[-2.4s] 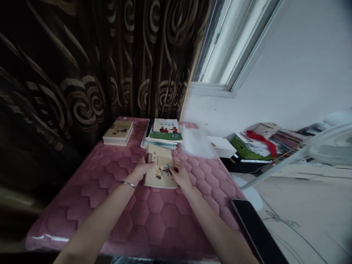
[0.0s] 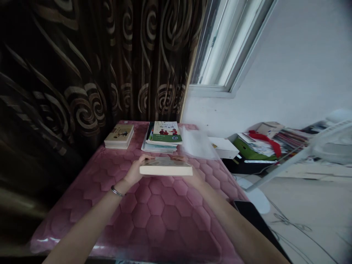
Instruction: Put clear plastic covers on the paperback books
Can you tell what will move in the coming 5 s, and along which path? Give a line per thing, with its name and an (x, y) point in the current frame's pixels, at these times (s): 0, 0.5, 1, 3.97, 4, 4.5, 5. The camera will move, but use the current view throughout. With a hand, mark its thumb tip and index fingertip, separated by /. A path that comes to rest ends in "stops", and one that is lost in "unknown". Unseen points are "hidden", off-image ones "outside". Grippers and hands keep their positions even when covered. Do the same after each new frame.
tan illustrated paperback: (166, 166) (161, 173) (160, 174) (120, 132) stops
left hand: (154, 171)/(152, 160) (151, 170)/(151, 167) (164, 179)/(164, 168) (111, 140)/(108, 135) (111, 141)/(108, 135) (110, 141)/(109, 136) (109, 145)/(105, 139)
right hand: (175, 169)/(172, 163) (172, 171)/(171, 174) (168, 170)/(168, 176) (128, 130)/(130, 132) (128, 130)/(130, 132) (127, 142)/(123, 137) (128, 146)/(128, 136)

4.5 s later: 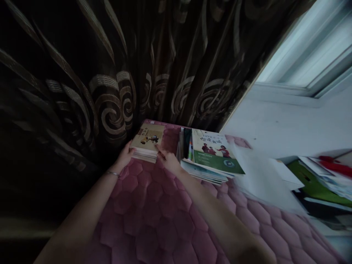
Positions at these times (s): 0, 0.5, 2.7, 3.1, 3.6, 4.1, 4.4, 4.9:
clear plastic book cover: hidden hidden (302, 179) outside (232, 254) (237, 259) (233, 256) (191, 244)
left hand: (135, 148)/(133, 140) (135, 154)/(130, 145) (206, 222)/(209, 215) (182, 200)/(183, 195) (189, 206)/(192, 202) (272, 263)/(254, 245) (248, 251)/(239, 228) (149, 212)/(146, 208)
right hand: (158, 155)/(153, 147) (160, 162)/(161, 147) outside/(341, 186) outside (265, 218)/(263, 228) (260, 225)/(258, 236) (262, 230)/(248, 238) (238, 226)/(242, 228)

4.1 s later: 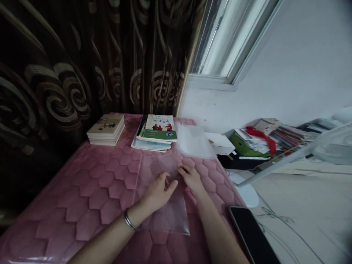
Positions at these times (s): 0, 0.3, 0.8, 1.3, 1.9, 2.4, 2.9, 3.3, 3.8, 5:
clear plastic book cover: (161, 189) (158, 188) (132, 189) (134, 196) (144, 198) (146, 196) (147, 197) (147, 197) (146, 197) (142, 189)
left hand: (174, 181)/(171, 178) (167, 182)/(166, 173) (95, 172)/(95, 172) (87, 175)/(86, 182) (107, 178)/(104, 181) (102, 178)/(103, 179) (122, 197)/(125, 189) (110, 197)/(118, 187) (108, 199)/(117, 189) (164, 218)/(169, 192)
right hand: (177, 167)/(178, 174) (173, 167)/(170, 176) (170, 175)/(174, 175) (178, 174)/(183, 181) (188, 177)/(192, 183) stops

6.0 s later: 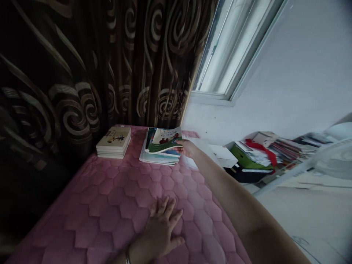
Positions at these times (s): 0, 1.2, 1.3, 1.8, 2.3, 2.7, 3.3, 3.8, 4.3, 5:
green and white paperback: (166, 139) (190, 211) (189, 210) (186, 205) (183, 205) (184, 208) stops
left hand: (182, 242)/(184, 211) (172, 232)/(164, 203) (173, 233)/(164, 202) (161, 205)/(160, 191) (165, 210)/(160, 191) (165, 212)/(160, 193) unknown
right hand: (174, 141)/(174, 142) (204, 202)/(203, 208) (203, 199)/(201, 203) (198, 194)/(198, 196) (199, 192)/(198, 199) (200, 194)/(201, 202) stops

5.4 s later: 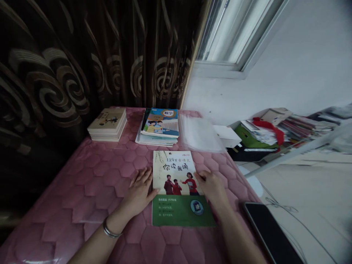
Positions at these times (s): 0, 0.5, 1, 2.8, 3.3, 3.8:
clear plastic book cover: (151, 186) (151, 186) (151, 187) (159, 168) (160, 163) (158, 166)
green and white paperback: (178, 186) (178, 187) (178, 187) hidden hidden (159, 201)
left hand: (158, 190)/(154, 174) (158, 190)/(155, 173) (157, 190)/(155, 173) (161, 129)/(163, 132) (160, 128)/(163, 129) (126, 159)/(127, 157)

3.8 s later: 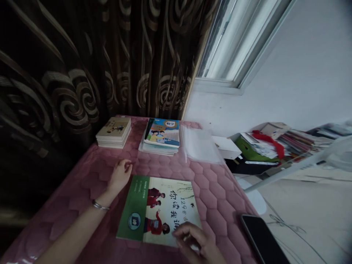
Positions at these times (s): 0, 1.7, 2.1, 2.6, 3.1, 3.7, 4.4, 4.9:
clear plastic book cover: (159, 173) (159, 173) (159, 173) (159, 173) (163, 166) (166, 159) (163, 164) (166, 165)
left hand: (130, 164)/(131, 163) (140, 233)/(146, 238) (140, 192)/(137, 184) (138, 176)/(136, 179) (140, 153)/(140, 153) (143, 158)/(145, 151) (141, 173)/(143, 158) (144, 172)/(146, 164)
right hand: (178, 240)/(172, 238) (163, 254)/(157, 227) (177, 205)/(179, 211) (150, 187)/(147, 171) (141, 192)/(141, 176) (144, 189)/(142, 173) (142, 191)/(138, 178) (143, 190)/(140, 177)

